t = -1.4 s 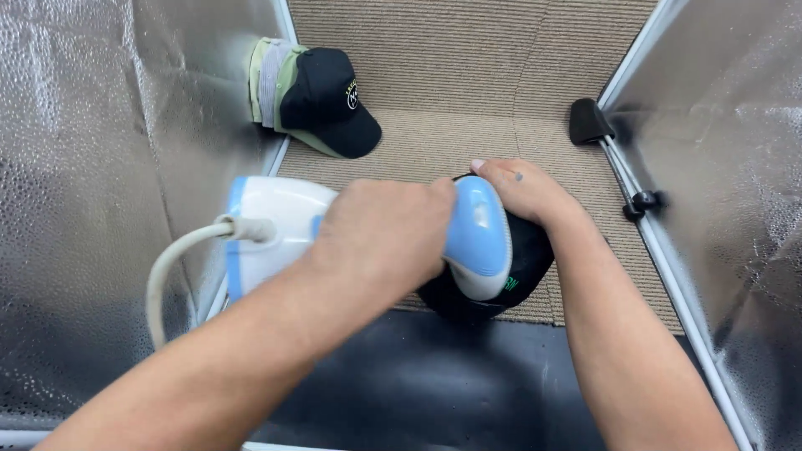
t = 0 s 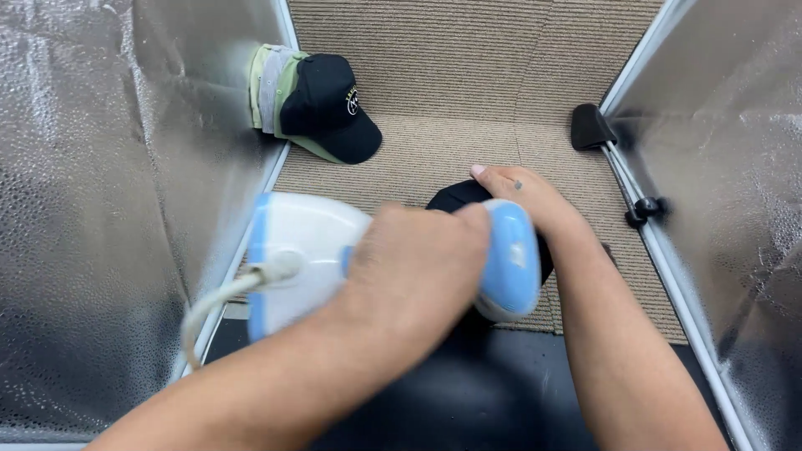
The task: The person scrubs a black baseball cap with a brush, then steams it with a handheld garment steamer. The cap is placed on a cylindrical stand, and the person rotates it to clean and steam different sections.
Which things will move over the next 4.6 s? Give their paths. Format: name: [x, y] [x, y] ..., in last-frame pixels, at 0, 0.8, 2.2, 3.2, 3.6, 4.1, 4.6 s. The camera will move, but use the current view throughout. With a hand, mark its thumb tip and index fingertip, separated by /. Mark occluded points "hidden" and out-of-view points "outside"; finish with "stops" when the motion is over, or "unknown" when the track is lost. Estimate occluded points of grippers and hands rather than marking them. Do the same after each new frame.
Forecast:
white and blue handheld garment steamer: [391, 264] [437, 248] [401, 384] [370, 326] [373, 342] [369, 344] [394, 373]
left hand: [454, 240]/[464, 239] [472, 264]/[500, 171] [427, 358]/[414, 338] [391, 261]/[392, 271] [397, 287]/[394, 291] [396, 290]/[391, 293] [411, 315]/[406, 320]
right hand: [473, 166]/[490, 207] [478, 165]/[469, 195] [465, 182]/[458, 185] [481, 181]/[483, 178] stops

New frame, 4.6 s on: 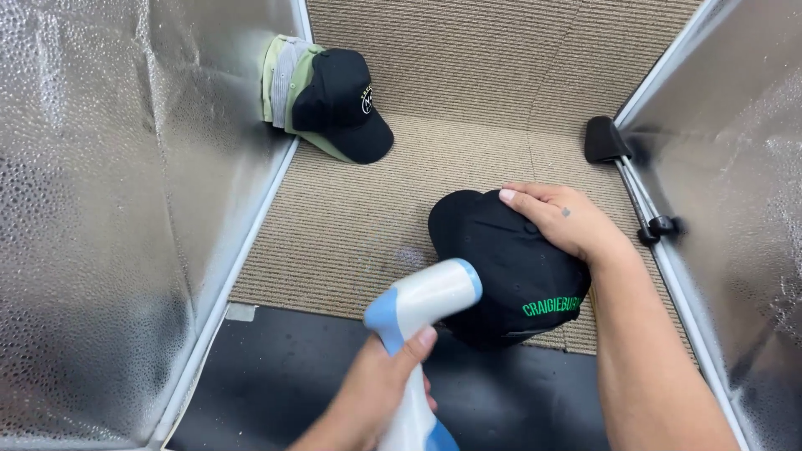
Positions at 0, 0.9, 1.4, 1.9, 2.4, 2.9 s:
white and blue handheld garment steamer: [407, 391] [449, 414] [400, 374] [378, 217] [375, 181] [382, 180]
left hand: [428, 331]/[420, 334] [458, 370]/[454, 370] [428, 334]/[398, 297] [458, 240]/[441, 184] [442, 199]/[424, 163] [430, 171]/[440, 159]
right hand: [506, 194]/[504, 191] [507, 195]/[505, 192] [516, 187]/[503, 201] [518, 182]/[506, 192] [524, 180]/[510, 195] [526, 181]/[509, 197]

